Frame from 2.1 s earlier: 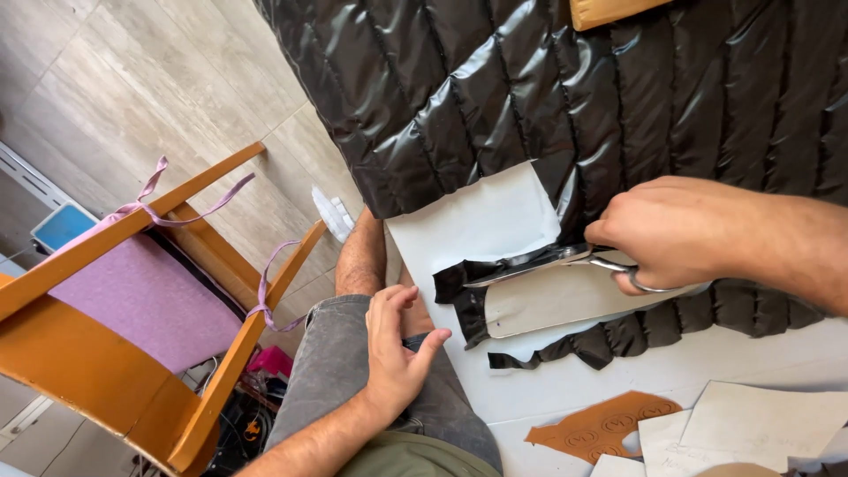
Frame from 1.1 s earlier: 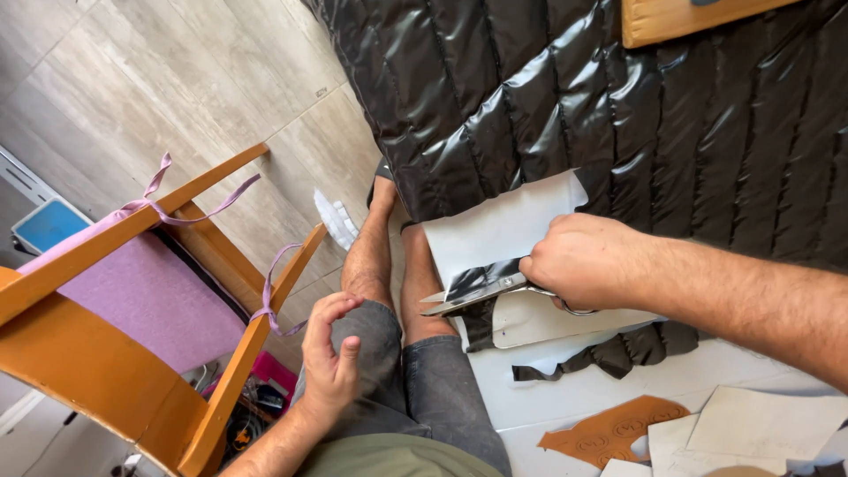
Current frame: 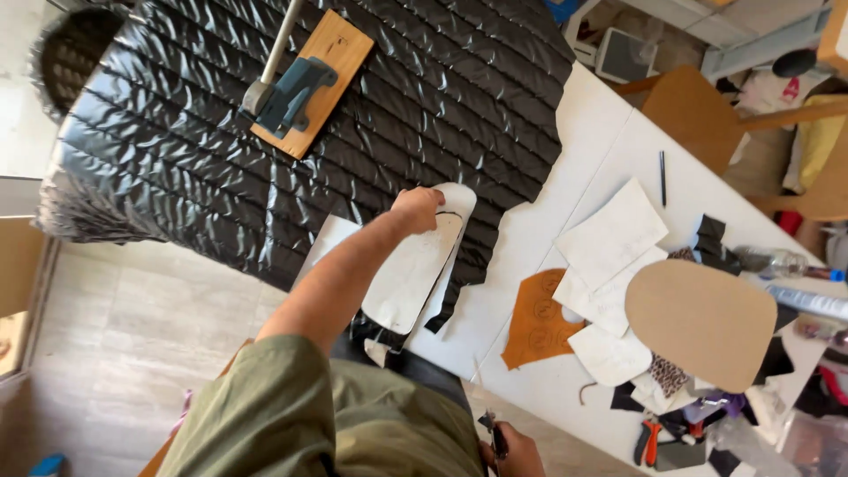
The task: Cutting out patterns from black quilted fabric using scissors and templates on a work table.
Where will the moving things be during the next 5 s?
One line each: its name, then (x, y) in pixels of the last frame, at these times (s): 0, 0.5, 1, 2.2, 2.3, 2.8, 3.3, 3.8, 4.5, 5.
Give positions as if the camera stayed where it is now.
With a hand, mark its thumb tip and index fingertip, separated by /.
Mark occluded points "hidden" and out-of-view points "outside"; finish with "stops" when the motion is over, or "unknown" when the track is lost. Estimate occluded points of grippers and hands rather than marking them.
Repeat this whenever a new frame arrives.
large metal scissors: (490, 427) (456, 444) (475, 452) (535, 379) (532, 386) (519, 402) (529, 402) (525, 373) (524, 408) (527, 399)
half-oval cardboard template: (413, 272) (428, 271) (405, 273) (435, 322) (438, 334) (440, 340) (453, 347) (460, 351) (444, 383) (434, 388)
half-oval black quilted fabric piece: (376, 333) (462, 337) (444, 223) (458, 235) (464, 234) (462, 205) (473, 223) (484, 227) (506, 259) (504, 267)
left hand: (427, 219)/(443, 202) (386, 242)/(393, 225) (382, 279)/(378, 251) (471, 291)/(464, 272) (480, 296)/(472, 276) (477, 310)/(467, 279) (479, 320)/(479, 286) (501, 328)/(503, 297) (532, 369)/(521, 346) (515, 379)/(510, 351)
right hand: (480, 444)/(488, 429) (446, 476)/(446, 473) (457, 464)/(458, 468) (522, 423)/(523, 418) (518, 429)/(519, 421) (494, 455)/(493, 434) (496, 445)/(500, 423) (493, 414)/(500, 393) (497, 443)/(504, 419) (501, 438)/(507, 419)

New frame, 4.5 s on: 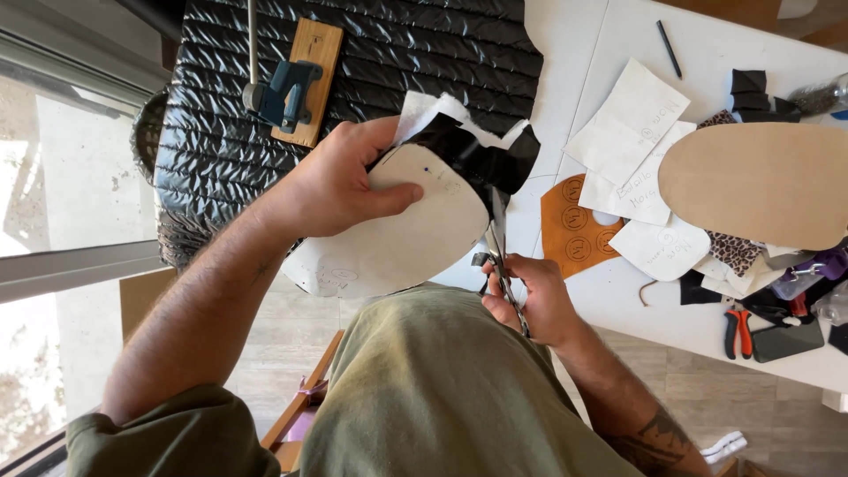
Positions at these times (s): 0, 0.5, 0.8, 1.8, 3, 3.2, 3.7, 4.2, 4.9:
large metal scissors: (498, 260) (501, 254) (493, 252) (482, 251) (498, 253) (499, 271) (484, 256) (486, 258) (509, 194)
half-oval cardboard template: (398, 232) (396, 246) (384, 248) (357, 267) (347, 248) (357, 252) (357, 262) (349, 255) (328, 164)
half-oval black quilted fabric piece: (464, 150) (464, 165) (457, 166) (442, 189) (413, 199) (430, 210) (431, 225) (416, 221) (342, 136)
left hand: (428, 181)/(413, 165) (429, 200)/(416, 178) (417, 209)/(425, 161) (397, 232)/(426, 101) (407, 231)/(401, 203) (409, 236)/(410, 206) (406, 246)/(408, 220) (394, 246)/(404, 209) (423, 225)/(438, 204)
right hand: (480, 291)/(485, 274) (487, 290)/(489, 274) (488, 293)/(492, 282) (475, 288)/(481, 278) (491, 289)/(495, 280) (490, 303)/(496, 302) (480, 296)/(487, 293) (491, 297)/(494, 285) (467, 254)/(481, 202)

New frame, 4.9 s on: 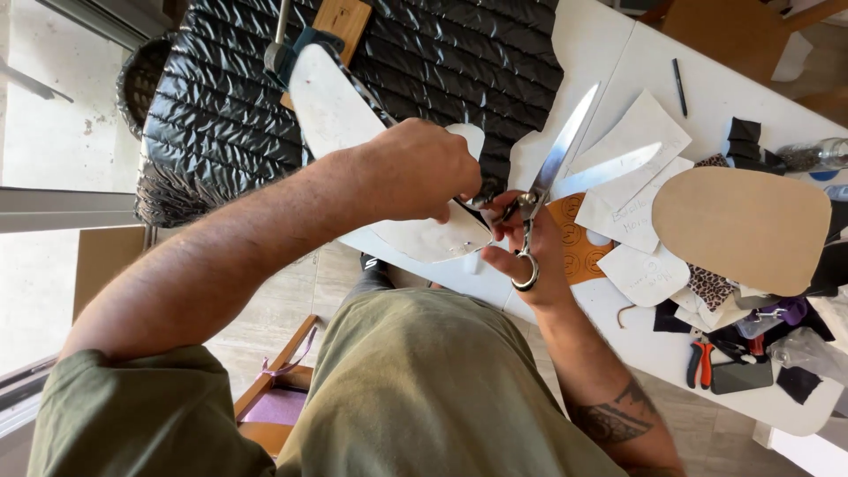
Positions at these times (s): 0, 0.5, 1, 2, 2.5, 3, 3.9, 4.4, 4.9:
large metal scissors: (534, 199) (624, 195) (639, 147) (563, 178) (548, 182) (526, 207) (519, 219) (559, 221) (514, 218)
half-oval cardboard template: (358, 139) (351, 108) (355, 45) outside outside outside outside outside (405, 109)
half-oval black quilted fabric piece: (378, 113) (440, 96) (500, 82) outside outside outside outside (491, 103) hidden
left hand: (444, 217)/(461, 198) (394, 188)/(284, 128) (406, 176)/(387, 110) (471, 98)/(449, 33) (441, 103)/(413, 33) (411, 107)/(384, 18) (397, 144)/(377, 52) (398, 117)/(371, 46) (413, 162)/(398, 138)
right hand: (485, 252)/(503, 203) (518, 226)/(563, 185) (549, 168)/(592, 145) (523, 202)/(524, 205) (516, 203)/(519, 195) (507, 241)/(515, 233) (503, 259)/(510, 250) (534, 233)/(535, 227) (500, 247)/(521, 235)

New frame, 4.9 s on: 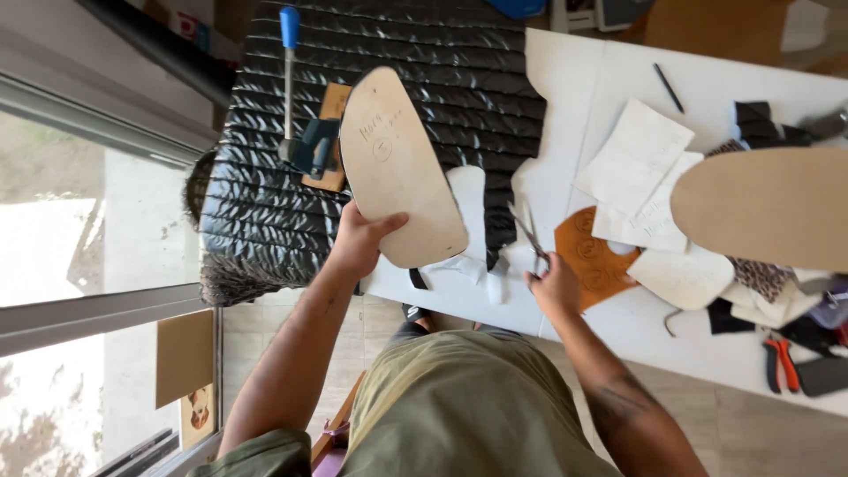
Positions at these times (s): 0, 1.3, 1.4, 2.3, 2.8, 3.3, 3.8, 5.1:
half-oval cardboard template: (398, 172) (452, 233) (457, 225) (439, 231) (443, 219) (444, 233) (444, 249) (449, 229)
half-oval black quilted fabric piece: hidden (413, 213) (420, 205) (414, 220) (441, 136) (408, 188) stops
left hand: (413, 214)/(396, 197) (446, 256)/(446, 243) (446, 259)/(446, 251) (432, 270)/(423, 270) (430, 215)/(420, 194) (455, 205)/(457, 195) (458, 212)/(459, 205) (441, 197)/(445, 180)
right hand: (526, 274)/(544, 259) (482, 284)/(486, 272) (481, 277)/(487, 264) (534, 237)/(533, 238) (509, 199)/(512, 193) (467, 199)/(466, 191) (464, 205)/(464, 205) (551, 196)/(554, 196)

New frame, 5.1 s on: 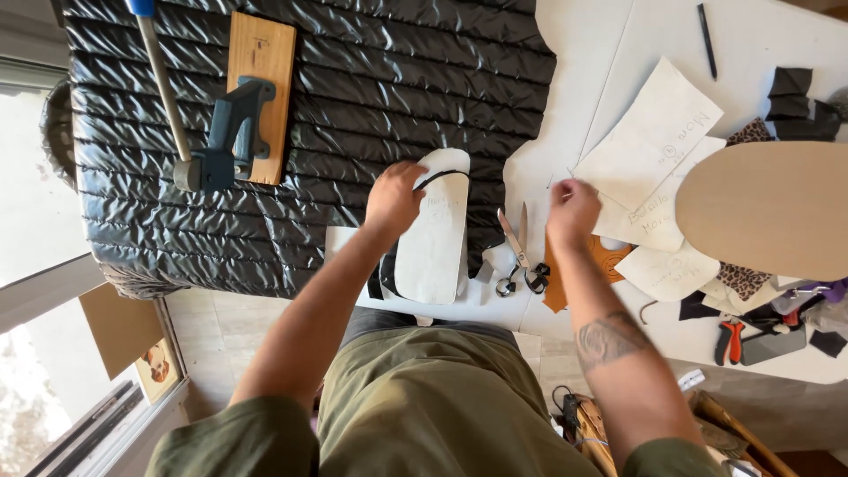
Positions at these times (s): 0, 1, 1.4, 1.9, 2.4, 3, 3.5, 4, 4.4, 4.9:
half-oval cardboard template: (433, 238) (496, 111) (381, 111) (373, 117) (381, 109) (380, 120) (357, 132) (359, 132) (382, 94) (473, 39)
half-oval black quilted fabric piece: (391, 265) (391, 265) (391, 265) (424, 242) (524, 215) (686, 98) stops
left hand: (421, 194)/(426, 171) (460, 210)/(450, 150) (369, 169)/(354, 147) (396, 260)/(394, 237) (391, 194)/(382, 152) (360, 172)/(346, 130) (325, 174)/(318, 142) (330, 174)/(323, 144) (352, 141)/(345, 113) (441, 70)/(424, 27)
right hand: (553, 186)/(556, 187) (475, 152)/(483, 144) (473, 228)/(470, 242) (438, 260)/(450, 263) (551, 215)/(557, 216) (635, 199)/(642, 195) (543, 258)/(551, 246) (546, 196)/(557, 188) (496, 192)/(510, 170) (439, 210)/(457, 169)

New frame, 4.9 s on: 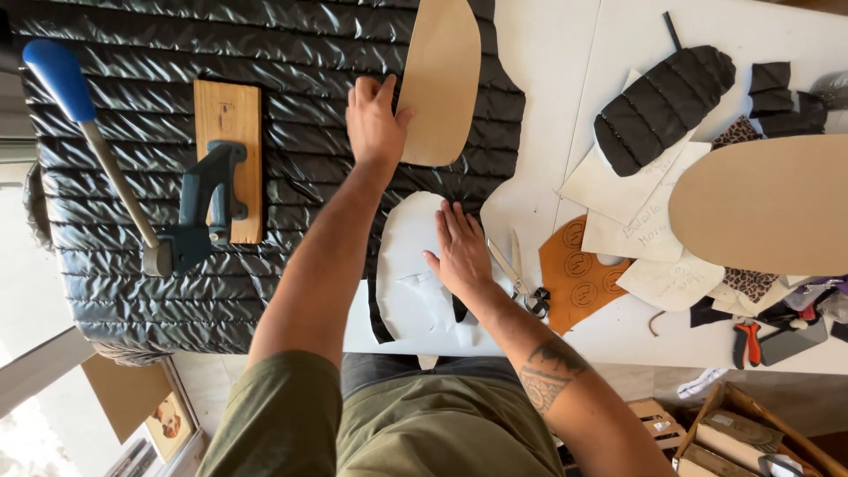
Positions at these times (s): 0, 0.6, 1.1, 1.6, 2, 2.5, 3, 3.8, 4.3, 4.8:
half-oval cardboard template: (440, 80) (426, 132) (426, 132) (426, 132) (426, 132) (426, 132) (426, 132) (447, 105) (448, 113) (448, 117)
large black quilted fabric sheet: (298, 152) (296, 109) (293, 66) (298, 80) (337, 91) (323, 153) stops
left hand: (410, 115)/(388, 76) (388, 186)/(369, 137) (387, 179)/(368, 130) (385, 180)/(366, 131) (390, 185)/(382, 142) (421, 201)/(402, 178) (422, 207)/(420, 206) (431, 187)/(426, 196) (434, 184)/(428, 202) (434, 187)/(433, 202)
right hand: (425, 253)/(439, 211) (482, 128)/(495, 118) outside (530, 123)/(532, 119) (495, 268)/(500, 274) (533, 214)/(539, 215) (495, 184)/(496, 186) (454, 180)/(460, 183) (459, 172)/(463, 176) (448, 176)/(456, 179)

